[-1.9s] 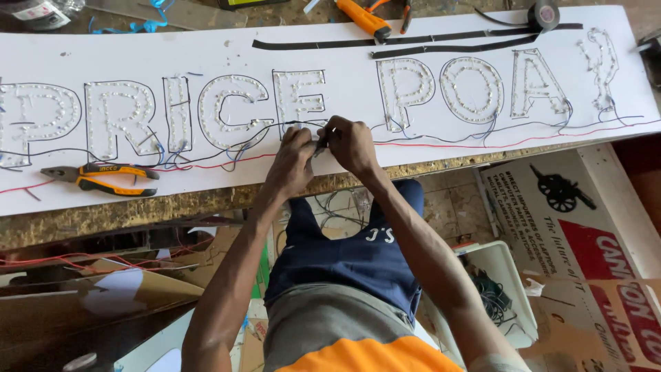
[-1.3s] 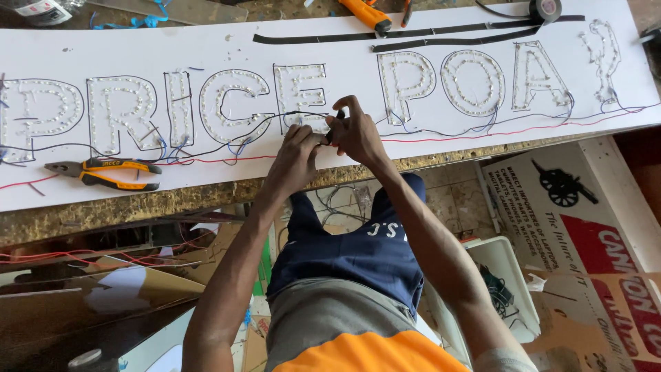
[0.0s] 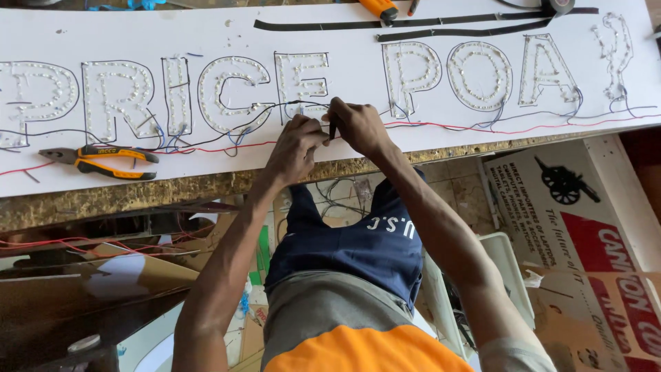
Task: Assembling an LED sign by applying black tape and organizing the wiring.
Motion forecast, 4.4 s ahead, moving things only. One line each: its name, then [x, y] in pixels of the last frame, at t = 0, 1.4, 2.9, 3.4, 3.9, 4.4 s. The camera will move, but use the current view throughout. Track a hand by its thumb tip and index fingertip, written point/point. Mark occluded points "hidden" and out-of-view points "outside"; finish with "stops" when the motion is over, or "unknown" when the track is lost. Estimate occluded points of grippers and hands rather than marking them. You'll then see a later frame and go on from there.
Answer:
short piece of black tape: [333, 128] [336, 137] [333, 147] [328, 128] [327, 135] [328, 141]
long red wire: [390, 125] [391, 132] [391, 135] [389, 138] [392, 137] [398, 137]
left hand: [320, 143]/[328, 146] [319, 138]/[323, 142] [317, 133]/[320, 143] [326, 143]/[327, 139] [327, 145]/[328, 145] [326, 140]/[327, 129]
right hand: [331, 118]/[327, 117] [330, 131]/[325, 127] [336, 139]/[326, 138] [330, 124]/[326, 124] [333, 140]/[325, 121] [342, 139]/[328, 119]

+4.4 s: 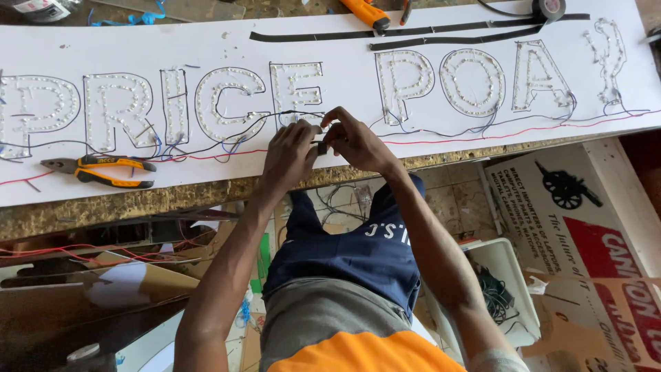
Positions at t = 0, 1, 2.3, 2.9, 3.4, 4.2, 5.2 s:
short piece of black tape: [321, 148] [313, 135] [312, 136] [308, 140] [313, 151] [314, 143] [310, 140]
long red wire: [390, 143] [380, 139] [377, 140] [374, 141] [382, 144] [377, 145] [376, 142]
left hand: [320, 147]/[321, 135] [305, 153]/[312, 117] [311, 137]/[312, 140] [300, 150]/[305, 118] [307, 150]/[313, 145] [312, 136]/[314, 139] [303, 149]/[313, 133]
right hand: [335, 146]/[320, 126] [315, 143]/[314, 144] [319, 149]/[316, 134] [312, 144]/[312, 145] [318, 148]/[315, 152] [315, 148]/[316, 150] [313, 147]/[311, 142]

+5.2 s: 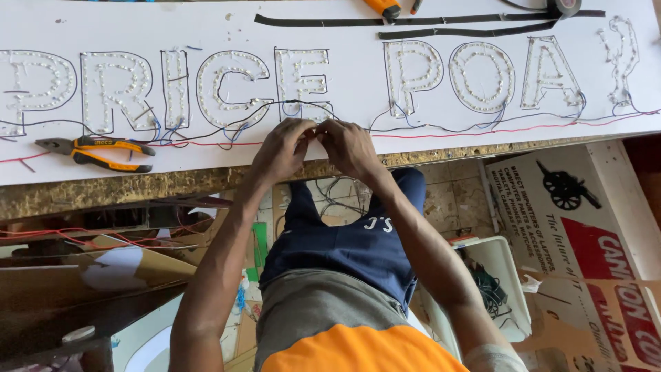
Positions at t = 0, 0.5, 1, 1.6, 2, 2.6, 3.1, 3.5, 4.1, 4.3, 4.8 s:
long red wire: [384, 135] [402, 142] [388, 135] [382, 134] [381, 134] [399, 139] [392, 138] [389, 141] [386, 135] [385, 133] [386, 129]
left hand: [309, 139]/[320, 124] [317, 140]/[323, 137] [317, 123]/[318, 127] [316, 124]/[322, 125] [313, 140]/[317, 127] [319, 138]/[322, 136] [322, 125]/[322, 128] [319, 129]/[323, 128] [320, 139]/[315, 142] [320, 138]/[316, 141] [321, 141]/[319, 136]

